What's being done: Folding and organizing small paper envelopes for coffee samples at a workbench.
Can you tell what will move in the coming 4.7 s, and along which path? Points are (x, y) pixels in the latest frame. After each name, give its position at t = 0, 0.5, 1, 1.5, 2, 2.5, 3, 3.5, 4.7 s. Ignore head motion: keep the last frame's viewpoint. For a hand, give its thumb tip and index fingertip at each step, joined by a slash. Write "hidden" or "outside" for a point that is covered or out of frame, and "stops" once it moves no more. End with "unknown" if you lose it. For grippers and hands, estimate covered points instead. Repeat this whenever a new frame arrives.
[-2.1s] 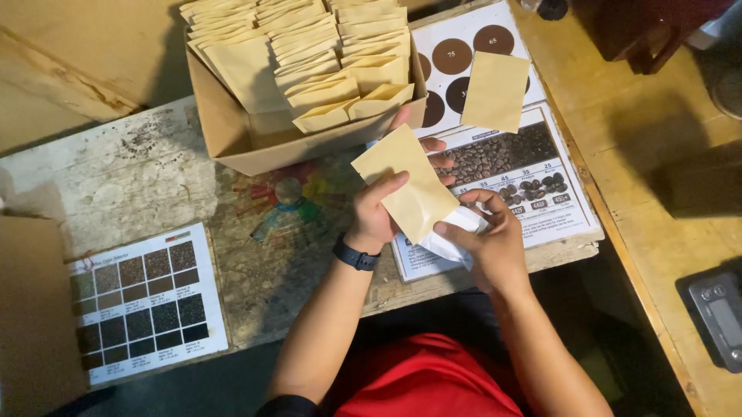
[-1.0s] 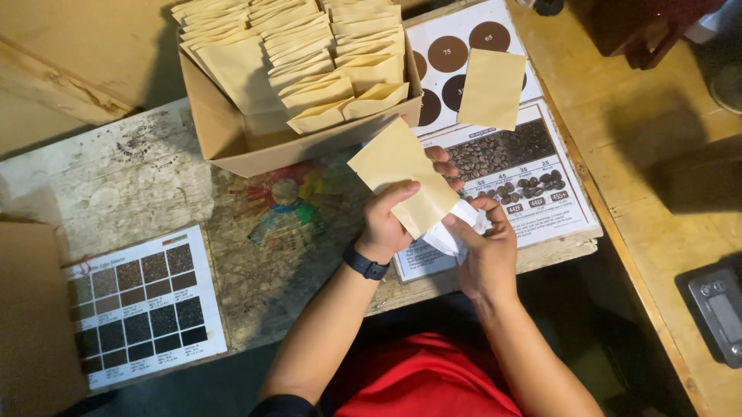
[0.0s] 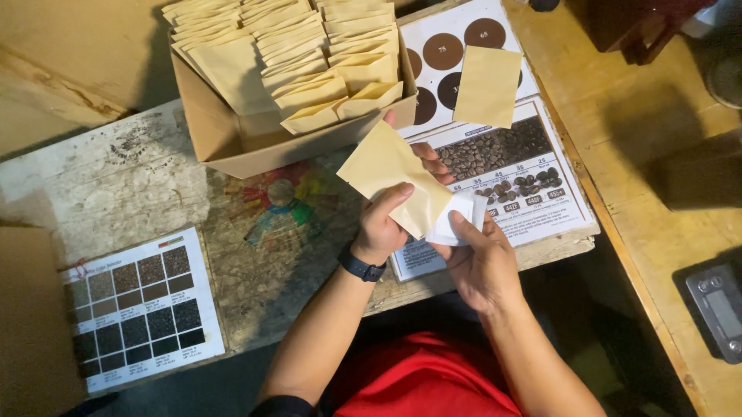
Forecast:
left hand: (410, 186)/(425, 144) (419, 195)/(436, 150) (419, 194)/(444, 151) (423, 195)/(428, 137) (425, 199)/(438, 143) (432, 207)/(454, 155) (430, 207)/(460, 172) (437, 213)/(464, 175) (434, 206)/(455, 155)
right hand: (452, 212)/(450, 197) (430, 224)/(453, 195) (423, 241)/(434, 215) (424, 231)/(445, 205) (432, 222)/(444, 209) (441, 219)/(446, 218) (438, 224)/(443, 209) (436, 222)/(444, 208) (449, 228)/(446, 225)

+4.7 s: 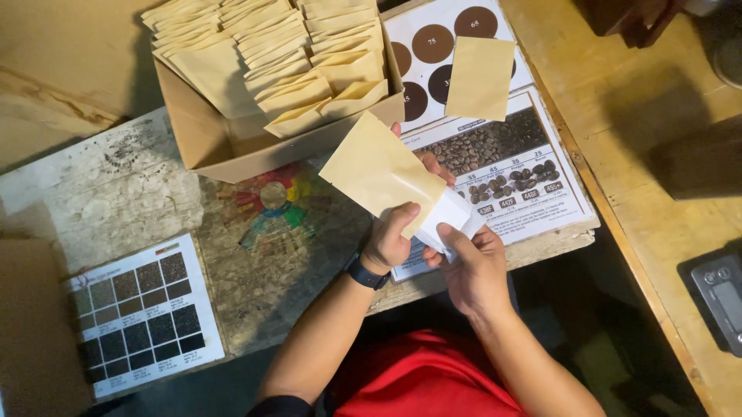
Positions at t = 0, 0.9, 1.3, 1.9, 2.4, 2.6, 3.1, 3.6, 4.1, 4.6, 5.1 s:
tan paper envelope: (383, 174) (397, 159) (414, 149) (381, 168) (389, 172) (394, 173) (387, 182) (382, 179) (389, 169) (409, 181) (403, 186)
white coffee filter sachet: (448, 222) (449, 221) (443, 220) (443, 222) (452, 221) (452, 220) (452, 218) (442, 225) (439, 232) (448, 240) (438, 245)
left hand: (418, 210)/(440, 155) (436, 217)/(450, 193) (388, 198)/(461, 161) (415, 218)/(436, 159) (427, 218)/(448, 170) (434, 218)/(450, 161) (412, 205)/(419, 127) (412, 211)/(414, 126) (415, 202)/(426, 132) (427, 213)/(446, 142) (447, 250)/(460, 188)
right hand: (440, 227)/(437, 225) (433, 223)/(432, 222) (434, 217)/(433, 219) (430, 219)/(432, 224) (440, 218)/(435, 211) (436, 215)/(433, 207) (437, 214)/(438, 203) (443, 221)/(432, 220) (435, 226)/(427, 230) (433, 237)/(439, 234) (441, 247)/(440, 224)

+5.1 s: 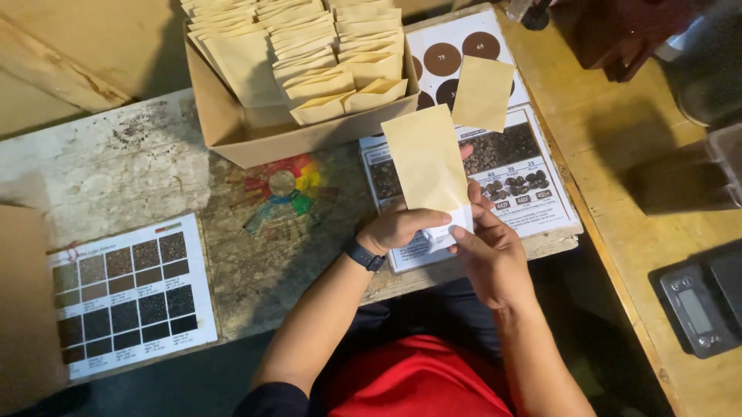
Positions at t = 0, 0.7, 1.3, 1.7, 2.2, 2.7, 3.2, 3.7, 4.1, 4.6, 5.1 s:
tan paper envelope: (427, 163) (411, 161) (413, 173) (412, 169) (415, 171) (414, 167) (404, 158) (416, 162) (428, 169) (431, 185) (429, 179)
white coffee filter sachet: (448, 228) (443, 224) (453, 233) (449, 227) (446, 224) (450, 222) (435, 211) (438, 217) (436, 228) (447, 242) (442, 235)
left hand: (463, 223)/(478, 170) (420, 176)/(456, 137) (445, 209)/(468, 164) (423, 201)/(449, 132) (421, 178)/(456, 137) (411, 171)/(459, 140) (397, 157)/(448, 131) (400, 158)/(452, 142) (414, 154)/(462, 144) stops
right hand: (452, 229)/(450, 210) (451, 219)/(460, 212) (452, 221)/(452, 213) (446, 217)/(446, 213) (446, 214)/(445, 207) (449, 222)/(449, 214) (435, 231)/(451, 213) (419, 252)/(430, 213) (414, 250)/(433, 184) (437, 239)/(442, 218) (445, 222)/(431, 201)

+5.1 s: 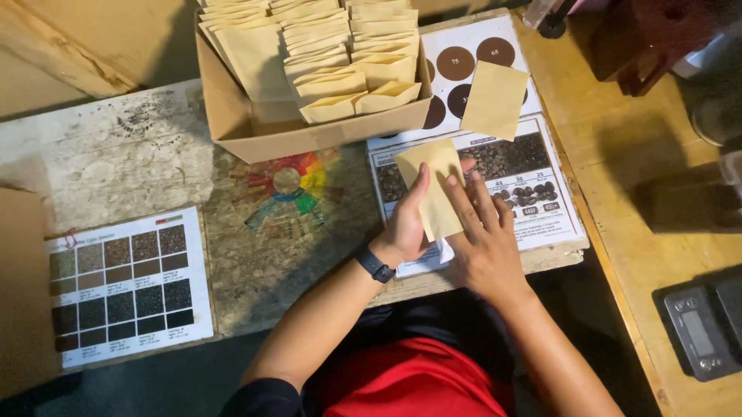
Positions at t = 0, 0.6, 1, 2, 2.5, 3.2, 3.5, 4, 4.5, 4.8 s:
tan paper envelope: (435, 189) (485, 174) (465, 180) (473, 181) (476, 183) (479, 188) (482, 186) (458, 189) stops
white coffee filter sachet: (445, 247) (506, 215) (501, 211) (510, 216) (504, 218) (502, 220) (493, 221) (494, 220) hidden hidden
left hand: (425, 164)/(469, 160) (468, 200)/(462, 169) (488, 227)/(472, 209) (491, 223)/(476, 215) (489, 224)/(480, 216) (486, 222)/(481, 218) (481, 218)/(474, 224) (484, 223)/(482, 231) (486, 231)/(483, 238) (486, 232)/(485, 239)
right hand: (449, 233)/(436, 212) (504, 220)/(486, 228) (501, 209)/(477, 224) (506, 223)/(514, 224) (501, 223)/(511, 225) (493, 223)/(512, 217) (486, 226)/(495, 225) (489, 224)/(492, 221) (492, 224)/(488, 223) (486, 227)/(478, 214)

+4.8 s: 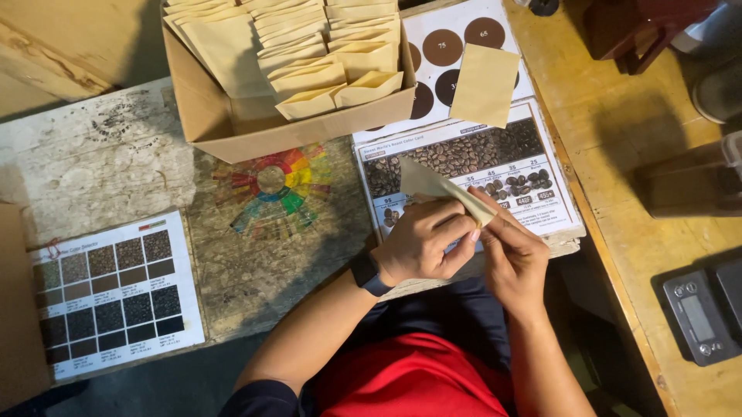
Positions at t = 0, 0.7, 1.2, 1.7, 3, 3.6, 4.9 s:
tan paper envelope: (444, 190) (475, 194) (470, 195) (436, 185) (443, 199) (466, 176) (211, 58)
left hand: (475, 230)/(474, 236) (481, 240)/(475, 245) (481, 241)/(481, 240) (443, 178)/(437, 172) (432, 162)/(434, 164) (463, 205)/(447, 166) (206, 80)/(207, 47)
right hand: (476, 223)/(468, 209) (487, 235)/(484, 222) (493, 241)/(477, 239) (484, 242)/(466, 250) (466, 214)/(462, 221) (471, 207)/(479, 208) (469, 215)/(465, 207)

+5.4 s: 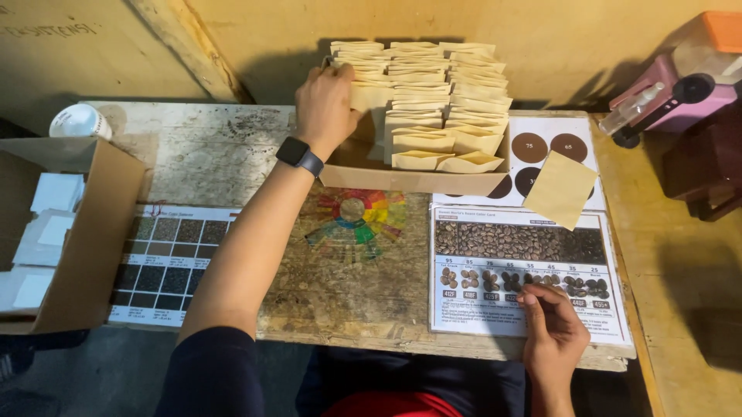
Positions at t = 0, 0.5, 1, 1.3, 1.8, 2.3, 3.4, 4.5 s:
white coffee filter sachet: hidden hidden hidden (376, 169) (382, 150) (515, 267) (510, 282) (530, 285)
left hand: (363, 112)/(346, 77) (381, 151)/(372, 156) (384, 165)/(359, 159) (368, 179)/(369, 159) (358, 148)/(371, 145) (498, 272)/(510, 243) (518, 269)/(526, 269) (526, 290)/(526, 267)
right hand: (528, 296)/(527, 289) (524, 295)/(522, 288) (525, 297)/(523, 291) (522, 298)/(521, 291) (519, 296)/(517, 289) (523, 278)/(530, 271) (497, 293)/(502, 287) (512, 289)/(516, 284)

